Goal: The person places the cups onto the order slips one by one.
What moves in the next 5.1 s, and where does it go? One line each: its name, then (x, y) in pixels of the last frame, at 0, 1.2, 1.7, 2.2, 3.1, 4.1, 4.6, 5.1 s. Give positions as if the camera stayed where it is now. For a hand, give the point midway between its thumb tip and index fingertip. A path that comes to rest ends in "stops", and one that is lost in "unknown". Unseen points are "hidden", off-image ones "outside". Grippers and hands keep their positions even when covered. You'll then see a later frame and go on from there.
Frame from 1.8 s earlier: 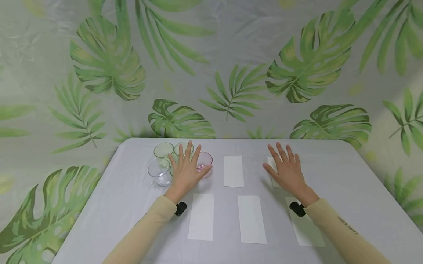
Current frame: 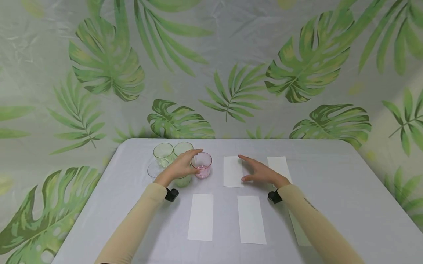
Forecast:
pink glass cup: (202, 165) (207, 165) (217, 164) (229, 163) (234, 163) stops
left hand: (205, 160) (210, 160) (220, 159) (231, 159) (237, 158) (222, 158) (195, 160) (185, 165)
right hand: (242, 167) (242, 169) (242, 169) (242, 169) (243, 169) (248, 166) (269, 164) (283, 166)

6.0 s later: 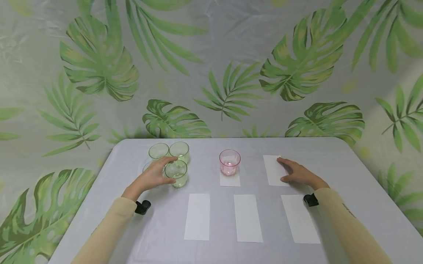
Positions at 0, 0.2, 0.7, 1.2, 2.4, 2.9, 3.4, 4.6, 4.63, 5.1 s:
green glass cup: (176, 173) (177, 173) (190, 172) (212, 172) (267, 165) (277, 164) stops
left hand: (180, 169) (181, 169) (194, 168) (214, 169) (270, 161) (279, 158) (282, 158) (269, 152) (267, 152) (230, 154)

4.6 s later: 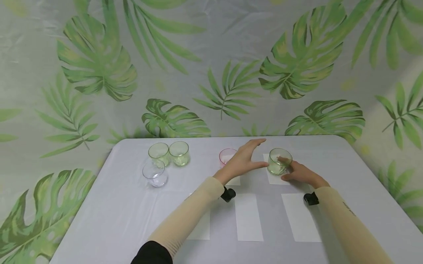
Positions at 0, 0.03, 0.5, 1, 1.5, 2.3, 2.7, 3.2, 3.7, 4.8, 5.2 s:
clear glass cup: (155, 173) (155, 173) (155, 173) (155, 173) (155, 173) (155, 173) (155, 175) (168, 178) (193, 182) (239, 192) (260, 196)
left hand: (269, 151) (267, 151) (230, 154) (186, 157) (158, 165) (158, 169) (158, 171) (171, 174) (195, 179) (241, 188) (262, 193)
right hand: (281, 167) (281, 167) (285, 167) (296, 169) (301, 181) (303, 204) (304, 208) (304, 211) stops

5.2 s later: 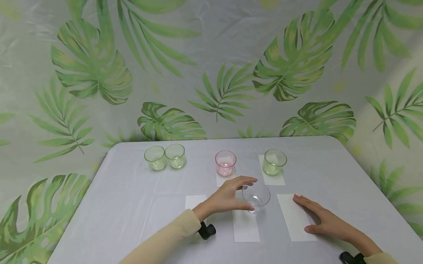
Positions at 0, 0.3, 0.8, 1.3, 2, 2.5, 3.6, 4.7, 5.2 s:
clear glass cup: (255, 197) (272, 200) (289, 203) (299, 208) stops
left hand: (258, 193) (273, 198) (290, 200) (301, 204) (305, 204) (303, 203) (245, 181) (178, 154) (177, 152)
right hand: (299, 211) (299, 211) (300, 210) (299, 210) (301, 210) (301, 208) (311, 203) (273, 196) (257, 201)

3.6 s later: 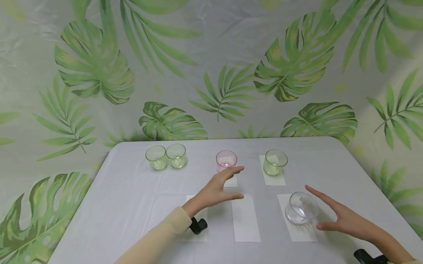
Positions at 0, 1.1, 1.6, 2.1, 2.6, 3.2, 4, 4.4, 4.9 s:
green glass cup: (176, 156) (176, 156) (176, 156) (176, 156) (176, 155) (175, 156) (183, 161) (189, 169) (201, 177)
left hand: (246, 181) (179, 154) (178, 151) (180, 151) (180, 151) (180, 151) (186, 158) (193, 166) (205, 175)
right hand: (312, 203) (273, 196) (258, 201) (253, 208) (252, 211) (252, 213) stops

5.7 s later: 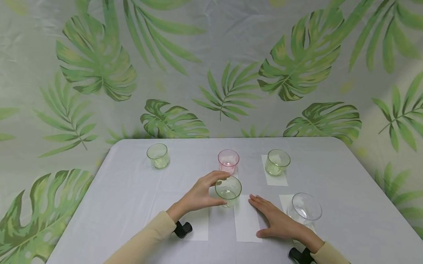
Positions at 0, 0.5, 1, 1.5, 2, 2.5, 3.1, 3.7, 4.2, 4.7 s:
green glass cup: (228, 191) (247, 206) stops
left hand: (231, 188) (249, 203) (253, 206) (253, 207) (249, 204) (217, 182) (181, 162) (162, 155) stops
right hand: (253, 215) (255, 214) (254, 214) (255, 213) (257, 211) (255, 204) (242, 199) (216, 201) (202, 205) (200, 210)

